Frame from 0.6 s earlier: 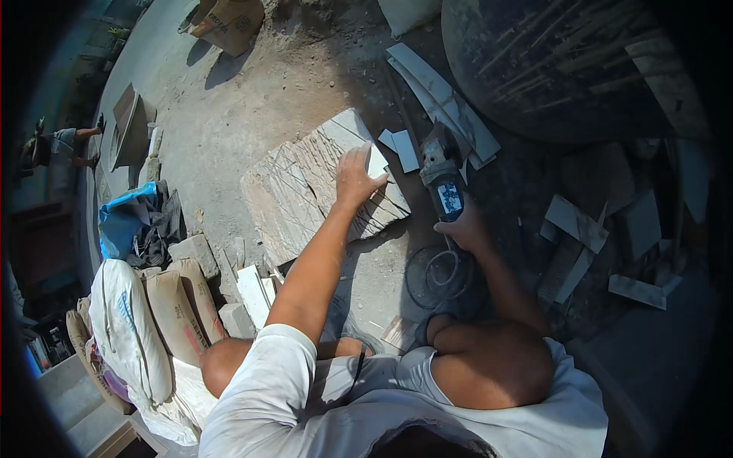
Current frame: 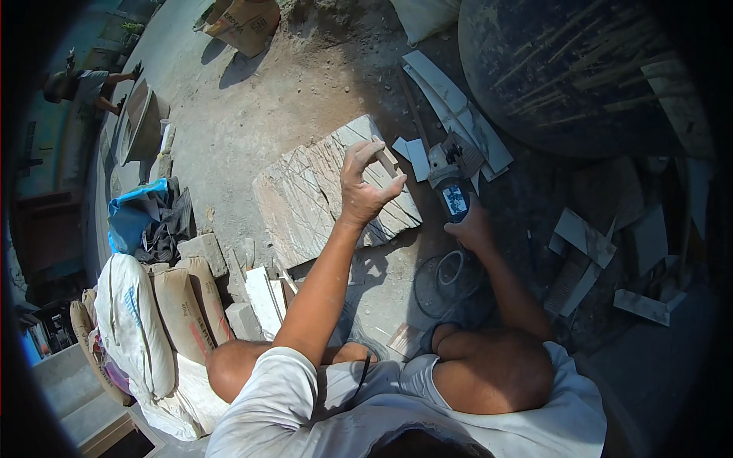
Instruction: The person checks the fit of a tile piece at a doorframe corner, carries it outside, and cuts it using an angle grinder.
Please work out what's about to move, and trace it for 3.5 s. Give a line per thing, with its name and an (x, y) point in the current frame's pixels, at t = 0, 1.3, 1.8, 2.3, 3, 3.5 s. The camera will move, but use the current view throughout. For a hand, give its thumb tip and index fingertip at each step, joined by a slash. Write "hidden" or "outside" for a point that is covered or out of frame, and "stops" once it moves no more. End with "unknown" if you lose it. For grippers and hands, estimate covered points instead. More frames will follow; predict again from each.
small white notched tile piece: (385, 164) (341, 150) (321, 156) (332, 156) (335, 148) (342, 139)
angle grinder: (450, 182) (434, 155) (426, 157) (427, 157) (423, 153) (428, 157)
left hand: (403, 180)/(381, 145) (358, 157)/(311, 131) (312, 149)/(304, 135) (320, 150)/(309, 137) (326, 147)/(314, 136) (325, 136)/(324, 132)
right hand: (448, 226)/(469, 197) (436, 196)/(456, 166) (434, 197)/(452, 170) (432, 198)/(453, 176) (428, 197)/(449, 172) (435, 205)/(450, 173)

